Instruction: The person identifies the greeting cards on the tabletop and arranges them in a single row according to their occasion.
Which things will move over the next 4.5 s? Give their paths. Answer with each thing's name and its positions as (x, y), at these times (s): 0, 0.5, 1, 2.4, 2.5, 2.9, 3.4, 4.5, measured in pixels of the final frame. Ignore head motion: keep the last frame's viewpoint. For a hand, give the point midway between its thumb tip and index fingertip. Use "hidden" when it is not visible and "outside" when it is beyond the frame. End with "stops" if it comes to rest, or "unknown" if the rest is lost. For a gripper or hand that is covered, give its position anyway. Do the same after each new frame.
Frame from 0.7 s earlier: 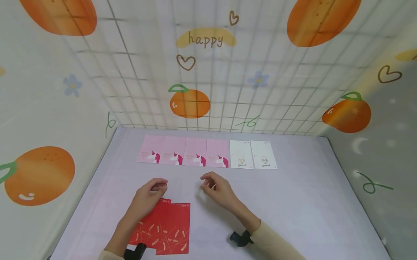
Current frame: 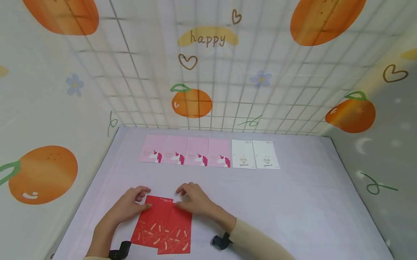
red greeting card with gold pattern: (153, 220) (154, 220) (154, 221) (152, 216) (152, 216) (153, 211) (153, 211) (188, 182)
left hand: (150, 199) (150, 203) (150, 205) (150, 202) (149, 203) (147, 205) (145, 206) (177, 182)
right hand: (175, 199) (171, 205) (171, 204) (168, 197) (169, 196) (171, 193) (171, 193) (201, 185)

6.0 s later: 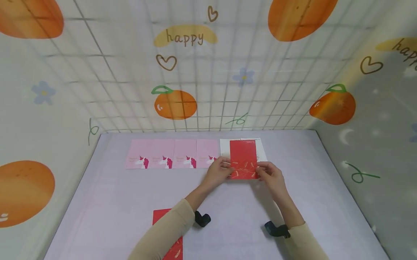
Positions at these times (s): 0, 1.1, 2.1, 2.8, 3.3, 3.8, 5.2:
red greeting card with gold pattern: (244, 160) (266, 155) (279, 151) (278, 152) stops
left hand: (231, 166) (254, 162) (247, 173) (203, 187) (183, 193) (169, 194) (157, 204)
right hand: (255, 166) (279, 160) (292, 152) (291, 153) (292, 154) (284, 152) (224, 169)

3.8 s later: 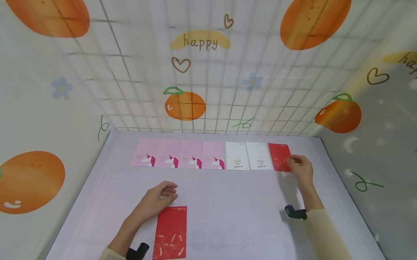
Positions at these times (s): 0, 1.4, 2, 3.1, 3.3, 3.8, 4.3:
left hand: (176, 192) (163, 201) (162, 211) (160, 216) stops
right hand: (288, 156) (230, 170) (210, 182) (188, 198) (185, 202) (180, 209) (181, 209)

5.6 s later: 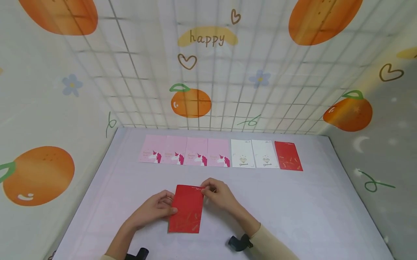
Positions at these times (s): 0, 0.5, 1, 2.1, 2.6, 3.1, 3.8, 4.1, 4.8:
red greeting card with gold pattern: (186, 209) (195, 197) (196, 197) (196, 186) (199, 183) (217, 174) (248, 168) (261, 166) (271, 164)
left hand: (176, 205) (179, 207) (182, 205) (182, 196) (186, 193) (206, 185) (237, 177) (249, 175) (260, 172)
right hand: (199, 190) (209, 181) (211, 180) (210, 186) (211, 188) (229, 182) (259, 176) (271, 173) (284, 171)

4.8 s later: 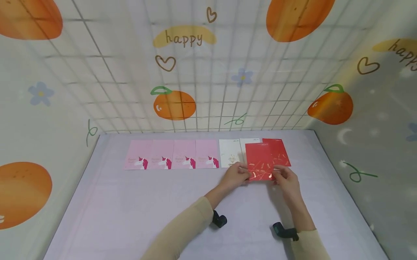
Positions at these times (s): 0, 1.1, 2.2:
red greeting card with gold pattern: (259, 162) (277, 154) (300, 152)
left hand: (249, 171) (258, 171) (253, 173)
right hand: (272, 168) (290, 160) (313, 157)

